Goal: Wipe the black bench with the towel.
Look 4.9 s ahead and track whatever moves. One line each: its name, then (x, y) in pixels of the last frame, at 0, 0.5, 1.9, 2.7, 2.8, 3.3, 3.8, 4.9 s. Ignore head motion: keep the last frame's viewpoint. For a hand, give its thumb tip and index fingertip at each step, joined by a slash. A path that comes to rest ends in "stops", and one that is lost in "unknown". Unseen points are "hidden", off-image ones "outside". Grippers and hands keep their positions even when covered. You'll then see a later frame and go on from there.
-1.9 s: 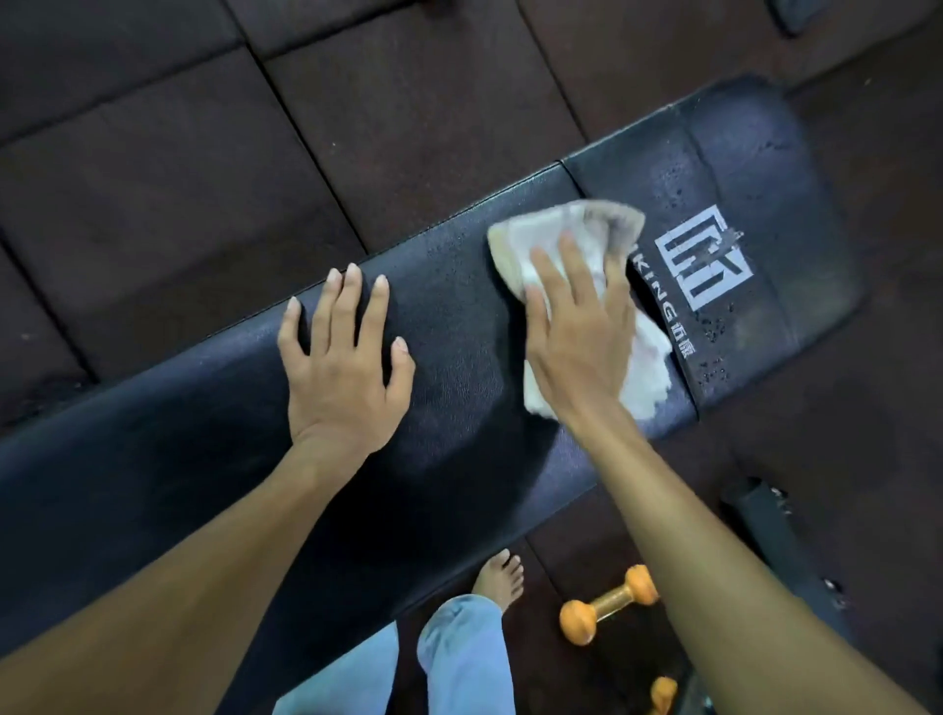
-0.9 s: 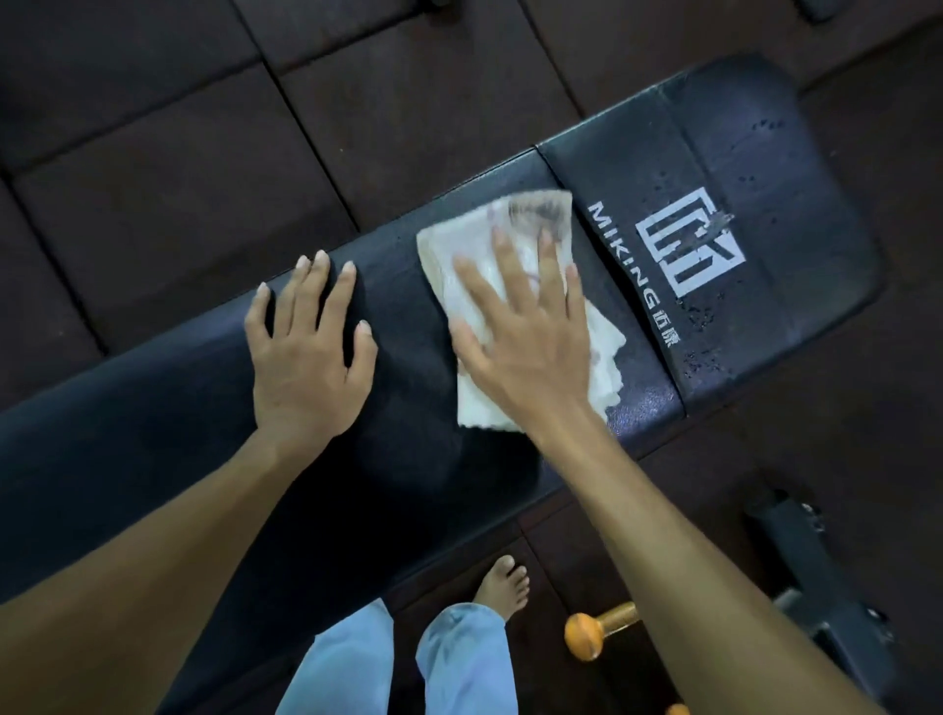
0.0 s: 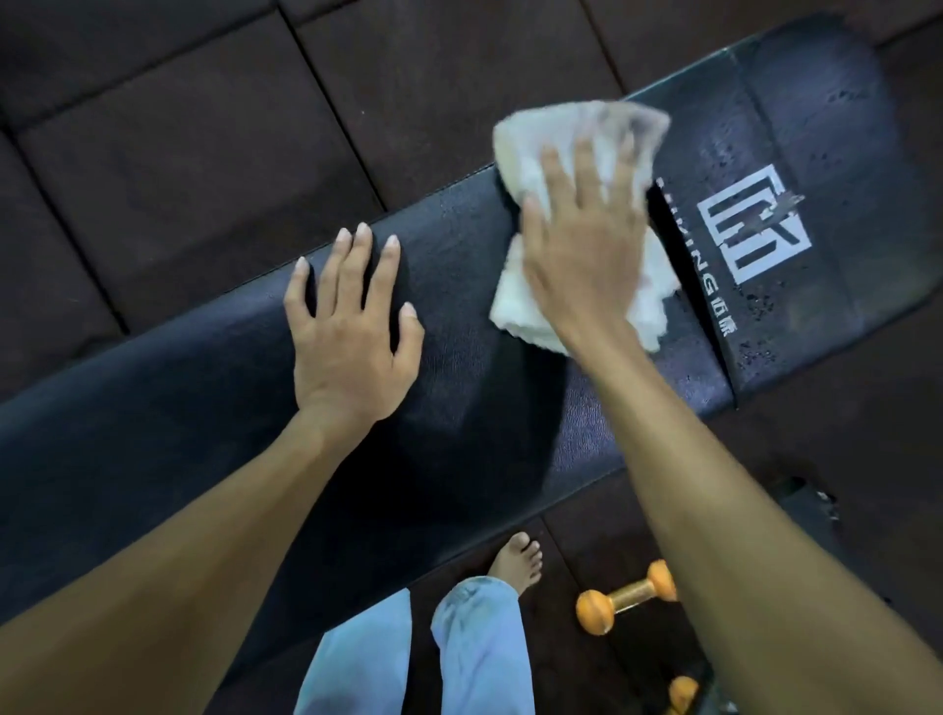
white towel: (584, 229) (674, 377) (739, 223) (823, 142) (788, 177) (832, 110) (851, 71) (881, 345)
left hand: (400, 302)/(379, 240) (420, 296)/(391, 238) (561, 204)/(541, 137) (558, 204)/(539, 139) (559, 203)/(544, 139) (583, 222)/(596, 164) (577, 220)/(593, 166) (575, 221)/(594, 166)
right hand: (533, 191)/(552, 150) (674, 380)/(685, 316) (692, 217)/(704, 165) (791, 103)/(822, 61) (757, 163)/(773, 115) (796, 82)/(823, 31) (830, 19)/outside (857, 328)/(897, 294)

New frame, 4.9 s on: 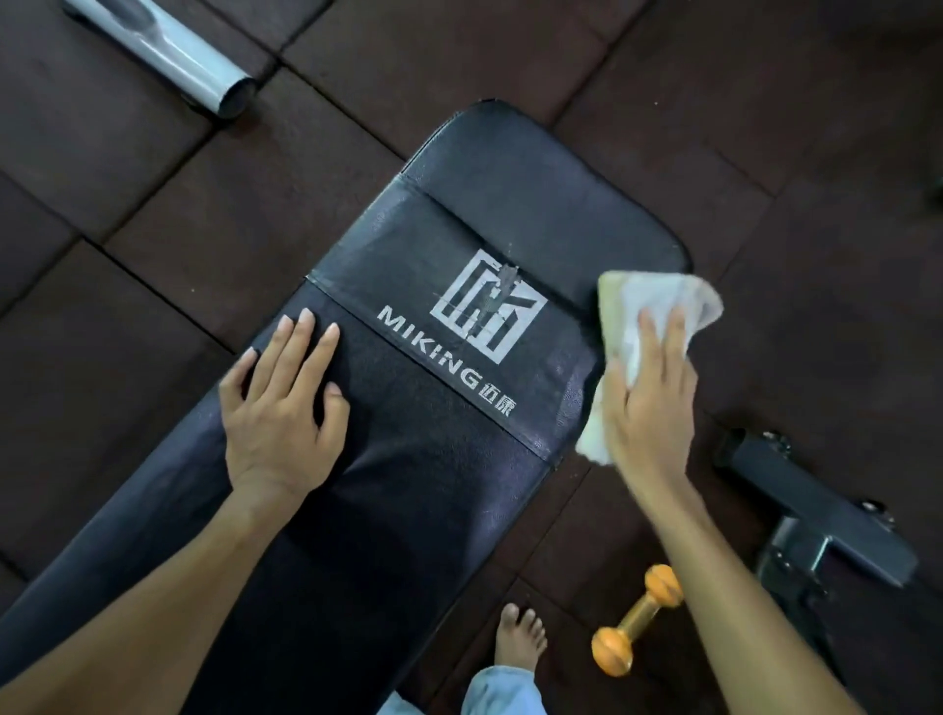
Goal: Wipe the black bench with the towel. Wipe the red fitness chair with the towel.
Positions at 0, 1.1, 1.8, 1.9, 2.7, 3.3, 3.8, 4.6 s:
white towel: (645, 361) (493, 501) hidden hidden hidden hidden hidden hidden
left hand: (322, 381)/(320, 325) (313, 579)/(302, 513) unknown
right hand: (618, 356)/(639, 310) (462, 521)/(450, 456) unknown

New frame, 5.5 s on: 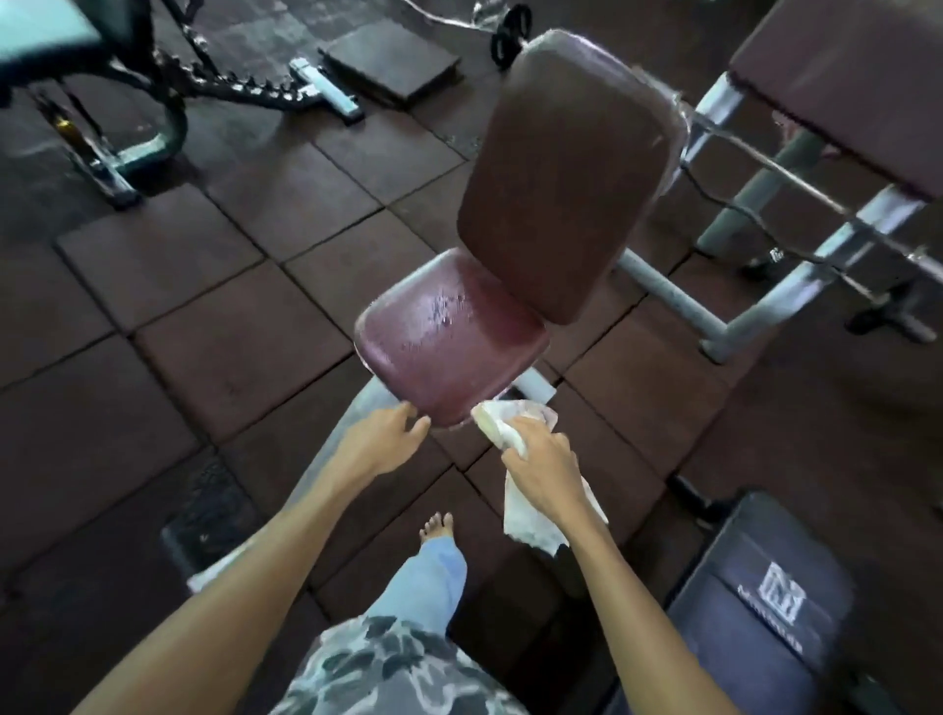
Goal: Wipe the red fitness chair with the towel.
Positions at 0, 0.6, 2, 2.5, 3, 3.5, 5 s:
white towel: (533, 469) (495, 318) (467, 293) (469, 294) (464, 282) (452, 287) (416, 299)
left hand: (428, 416)/(418, 428) (399, 349)/(369, 344) (389, 356)/(368, 348) (389, 358)/(368, 349) (388, 360)/(368, 350) (387, 359)/(367, 350) (412, 395)/(385, 398)
right hand: (513, 455)/(504, 439) (483, 328)/(475, 309) (442, 296)/(445, 274) (447, 293)/(445, 277) (447, 281)/(444, 264) (433, 287)/(430, 273) (402, 309)/(386, 297)

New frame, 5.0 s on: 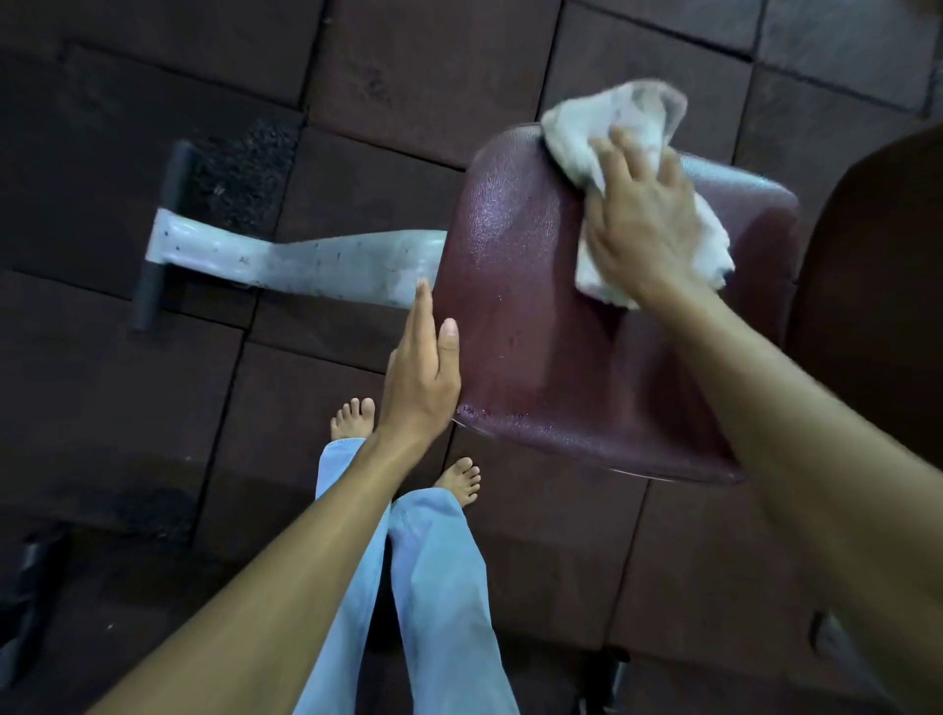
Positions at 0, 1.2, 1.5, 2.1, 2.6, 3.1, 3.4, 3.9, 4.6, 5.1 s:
white towel: (637, 195) (684, 363) (509, 390) (486, 353) (520, 329) (493, 341) (562, 377) (640, 419) (583, 233) (514, 346)
left hand: (447, 320)/(421, 277) (546, 175)/(575, 130) (529, 189)/(566, 138) (520, 183)/(573, 155) (518, 174)/(566, 157) (518, 174)/(570, 155) (519, 174)/(570, 150) (524, 177)/(571, 149) (496, 187)/(522, 129) (522, 146)/(559, 125)
right hand: (596, 185)/(600, 137) (647, 330)/(686, 303) (470, 373)/(511, 340) (460, 330)/(508, 307) (507, 291)/(559, 290) (476, 303)/(531, 309) (569, 343)/(615, 348) (644, 387)/(692, 382) (551, 210)/(580, 184) (499, 319)/(539, 290)

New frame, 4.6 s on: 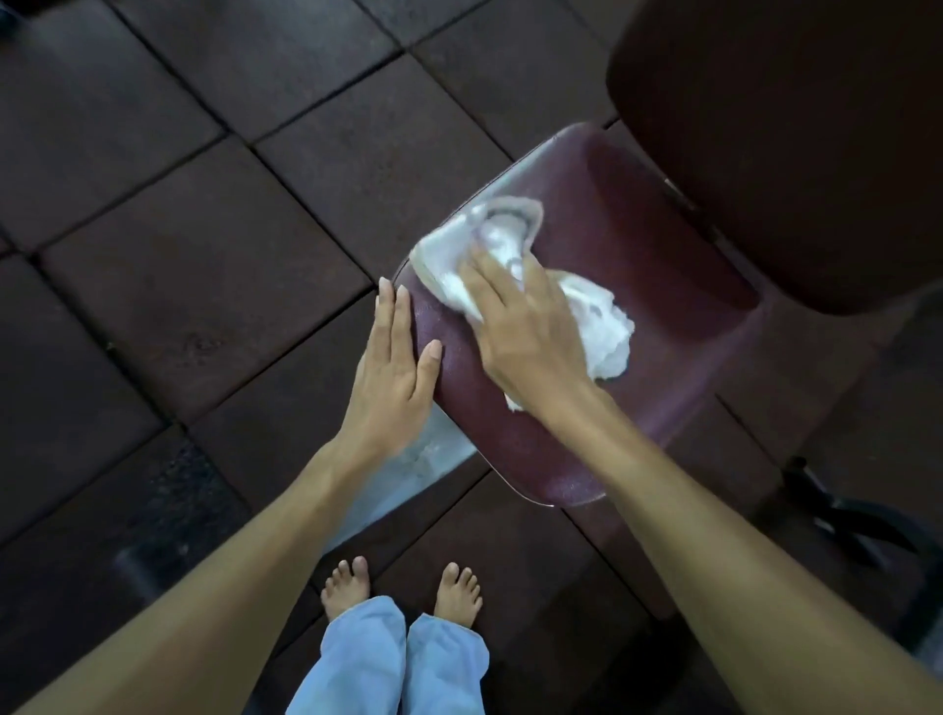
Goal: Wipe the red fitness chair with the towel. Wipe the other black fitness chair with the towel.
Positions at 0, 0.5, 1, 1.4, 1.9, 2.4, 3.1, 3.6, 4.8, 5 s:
white towel: (519, 295) (582, 416) (598, 446) (614, 463) outside hidden hidden hidden outside outside
left hand: (438, 338)/(399, 282) (420, 295)/(413, 250) (420, 273)/(419, 231) (382, 428)/(368, 388) unknown
right hand: (484, 307)/(476, 269) (547, 411)/(546, 364) (580, 447)/(586, 402) (614, 448)/(608, 391) outside unknown

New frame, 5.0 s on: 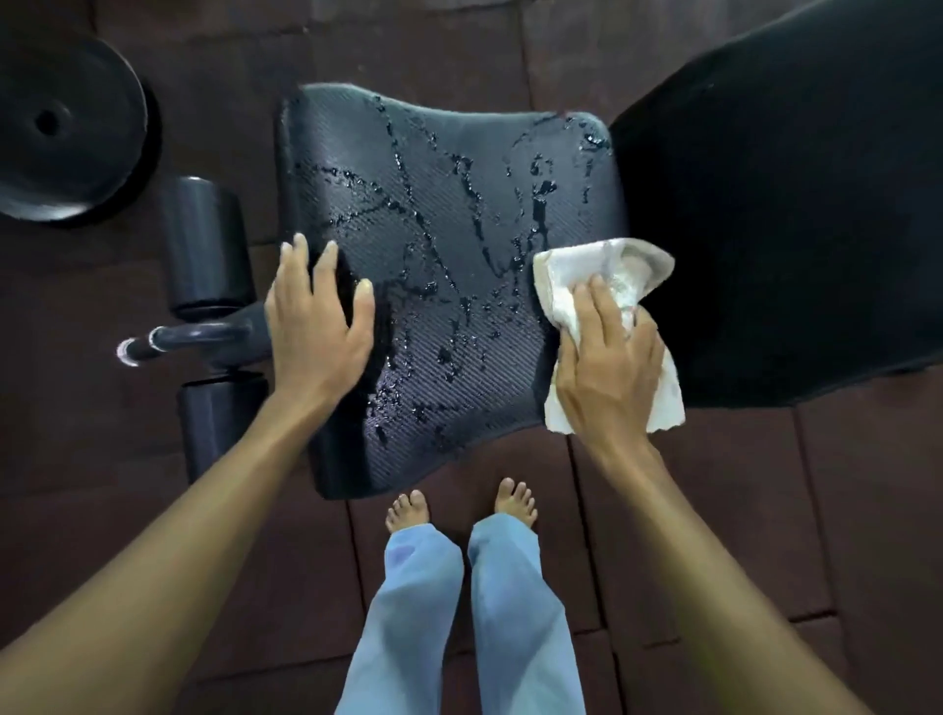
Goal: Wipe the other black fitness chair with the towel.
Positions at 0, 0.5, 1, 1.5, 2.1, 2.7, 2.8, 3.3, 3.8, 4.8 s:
white towel: (607, 333) (572, 293) (553, 333) (542, 323) (548, 265) (561, 246) (591, 185) (589, 189) (543, 186) (316, 121)
left hand: (361, 282)/(322, 244) (356, 294)/(311, 249) (355, 292)/(310, 247) (353, 292)/(312, 246) (355, 293)/(313, 251) (356, 292)/(312, 251) (355, 294)/(313, 253) (354, 293)/(313, 252) (355, 292)/(315, 254) (355, 293)/(308, 258)
right hand: (569, 326)/(586, 290) (536, 301)/(546, 253) (524, 343)/(524, 292) (514, 337)/(512, 285) (517, 277)/(519, 231) (532, 256)/(536, 207) (561, 170)/(582, 129) (557, 185)/(571, 138) (514, 196)/(519, 146) (283, 147)/(273, 119)

